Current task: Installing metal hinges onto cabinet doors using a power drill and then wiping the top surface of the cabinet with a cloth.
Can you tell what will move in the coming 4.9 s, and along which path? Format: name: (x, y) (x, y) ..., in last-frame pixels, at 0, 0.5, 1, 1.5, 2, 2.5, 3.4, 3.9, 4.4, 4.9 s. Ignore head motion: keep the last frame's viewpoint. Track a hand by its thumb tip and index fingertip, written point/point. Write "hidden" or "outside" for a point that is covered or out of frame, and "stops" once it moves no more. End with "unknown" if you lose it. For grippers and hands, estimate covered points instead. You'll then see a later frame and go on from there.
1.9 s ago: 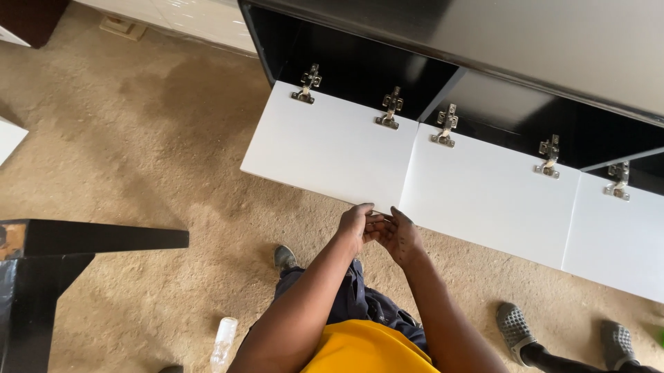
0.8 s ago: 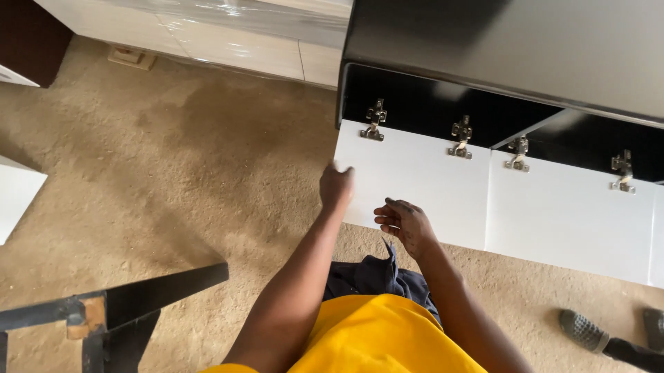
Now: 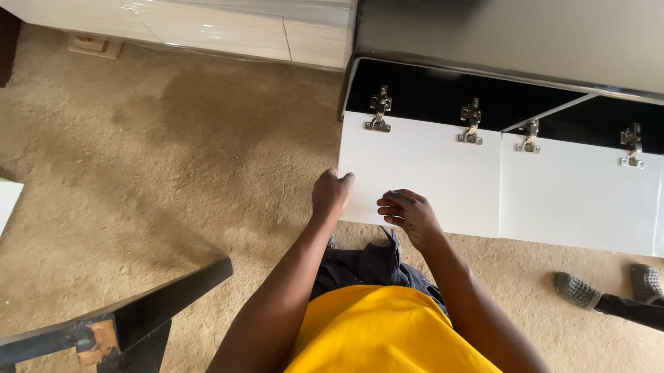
left hand: (353, 177)/(343, 181) (355, 202)/(340, 211) (360, 179)/(340, 180) (359, 188)/(342, 192) (354, 186)/(340, 188) (350, 189)/(341, 192) (342, 201)/(340, 199) (372, 233)/(354, 225) (435, 321)/(433, 310) (390, 283)/(380, 266)
right hand: (389, 192)/(383, 195) (371, 192)/(367, 195) (381, 195)/(377, 197) (383, 198)/(377, 195) (385, 172)/(384, 212) (379, 192)/(372, 212) (368, 205)/(360, 215) (416, 246)/(408, 283) (471, 333)/(457, 317) (454, 324)/(441, 351)

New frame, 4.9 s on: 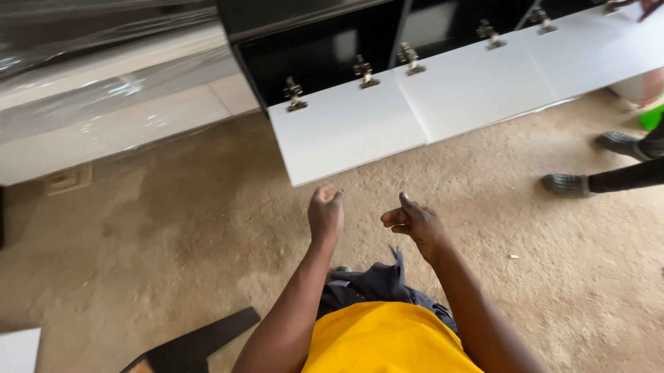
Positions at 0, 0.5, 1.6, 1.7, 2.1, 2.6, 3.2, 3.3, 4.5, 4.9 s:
left hand: (341, 193)/(335, 191) (297, 179)/(299, 184) (437, 191)/(429, 201) (499, 215)/(484, 217) outside outside outside outside outside outside
right hand: (401, 193)/(403, 220) (368, 225)/(363, 233) (441, 224)/(430, 218) (490, 231)/(475, 226) outside outside outside outside outside outside

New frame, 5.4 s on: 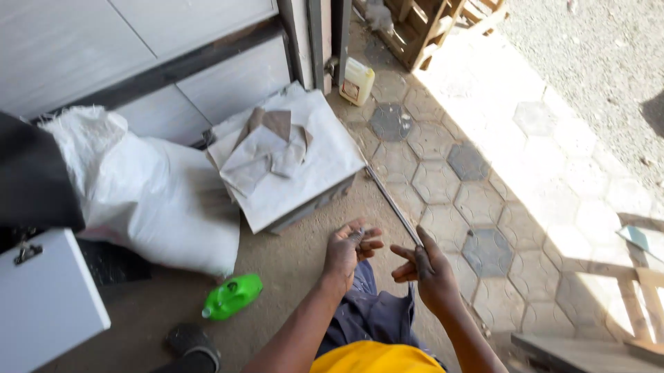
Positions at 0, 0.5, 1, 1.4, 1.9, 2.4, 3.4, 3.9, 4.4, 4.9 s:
blue-labelled metal tin: hidden (265, 111) (265, 111) (265, 111) (265, 111) (265, 118) (242, 46) (289, 114) (305, 151) (303, 154)
orange tied rag: hidden (264, 111) (264, 111) (264, 111) (264, 111) (264, 111) (242, 68) (254, 157) (287, 153) (302, 146)
left hand: (360, 225)/(365, 215) (313, 116)/(323, 118) (281, 98)/(288, 101) (258, 87)/(252, 90) (256, 89)/(254, 95) (251, 86)/(255, 92) (215, 21)/(206, 23) (230, 128)/(227, 132) (287, 143)/(275, 146) (292, 140)/(293, 143)
right hand: (417, 244)/(418, 224) (368, 100)/(360, 78) (306, 72)/(299, 73) (271, 82)/(267, 83) (267, 105)/(274, 102) (265, 111)/(270, 113) (217, 18)/(227, 21) (262, 74)/(278, 77) (297, 128)/(302, 115) (295, 139)/(303, 146)

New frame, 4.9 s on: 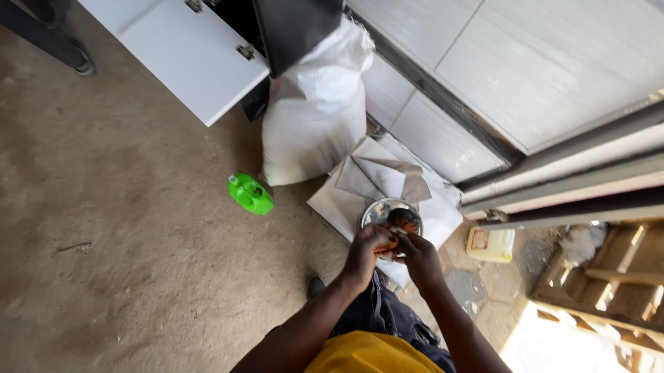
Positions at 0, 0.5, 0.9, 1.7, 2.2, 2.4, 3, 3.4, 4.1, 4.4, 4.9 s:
brown cloth with pale backing: (371, 178) (371, 178) (371, 178) (398, 169) (351, 184) (320, 208) (282, 186) (308, 119) outside outside outside
left hand: (393, 235)/(391, 234) (399, 214)/(394, 223) (402, 213)/(389, 216) (403, 200)/(386, 207) (317, 178)/(329, 170) (282, 196)/(287, 183) (200, 187)/(202, 185) (242, 107)/(243, 113) outside outside outside
right hand: (396, 234)/(393, 240) (403, 226)/(401, 222) (390, 191)/(388, 182) (411, 137)/(407, 132) (366, 248)/(349, 228) (364, 204)/(366, 188) (320, 178)/(318, 173) (357, 66)/(363, 72) outside outside outside

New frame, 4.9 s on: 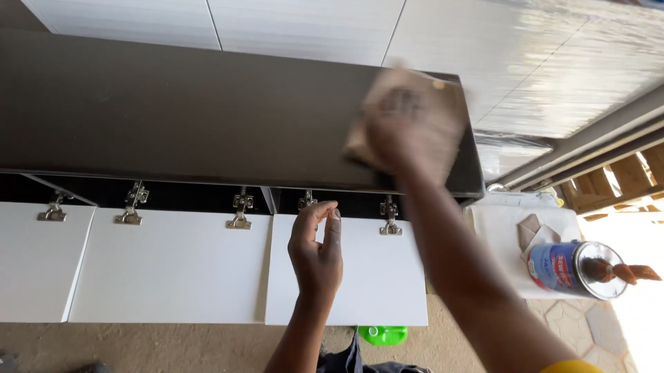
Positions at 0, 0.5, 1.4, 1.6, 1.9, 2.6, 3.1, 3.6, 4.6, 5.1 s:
brown cloth with pale backing: (410, 124) (452, 144) (441, 133) stops
left hand: (332, 212)/(335, 204) (334, 225)/(339, 209) (349, 151)/(348, 151) (349, 145)/(348, 145) (343, 146)/(346, 150) (343, 142)/(346, 141) (344, 143)/(347, 140) (344, 140)/(347, 140) (347, 141)/(347, 142) (344, 141)/(347, 147)
right hand: (376, 113)/(389, 95) (420, 127)/(447, 112) (418, 118)/(444, 108) stops

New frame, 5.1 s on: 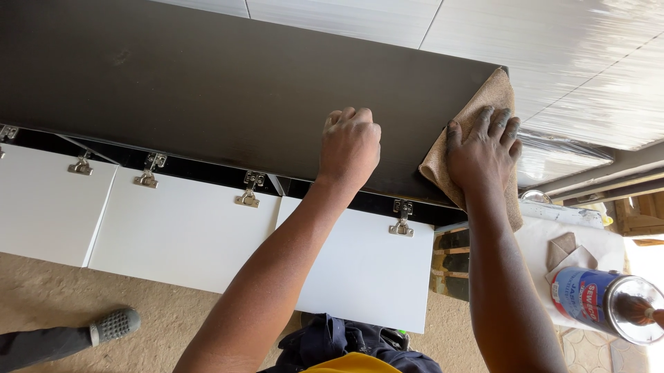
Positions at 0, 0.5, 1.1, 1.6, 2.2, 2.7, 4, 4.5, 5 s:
brown cloth with pale backing: (478, 148) (471, 145) (467, 90) (365, 150) (502, 191) (483, 204) (344, 161) (363, 160) (362, 161)
left hand: (368, 137)/(370, 145) (324, 144)/(328, 139) (290, 183)/(294, 165) (364, 182)/(367, 170) (394, 236)/(400, 232) (348, 240)/(357, 230) (331, 207)/(332, 219) (350, 234)/(352, 244) (373, 250)/(371, 255)
right hand: (454, 121)/(489, 111) (438, 120)/(468, 107) (422, 70)/(448, 53) (332, 183)/(320, 147) (476, 213)/(511, 179) (458, 228)/(484, 191) (297, 159)/(311, 125) (316, 150)/(334, 113) (316, 151)/(334, 114)

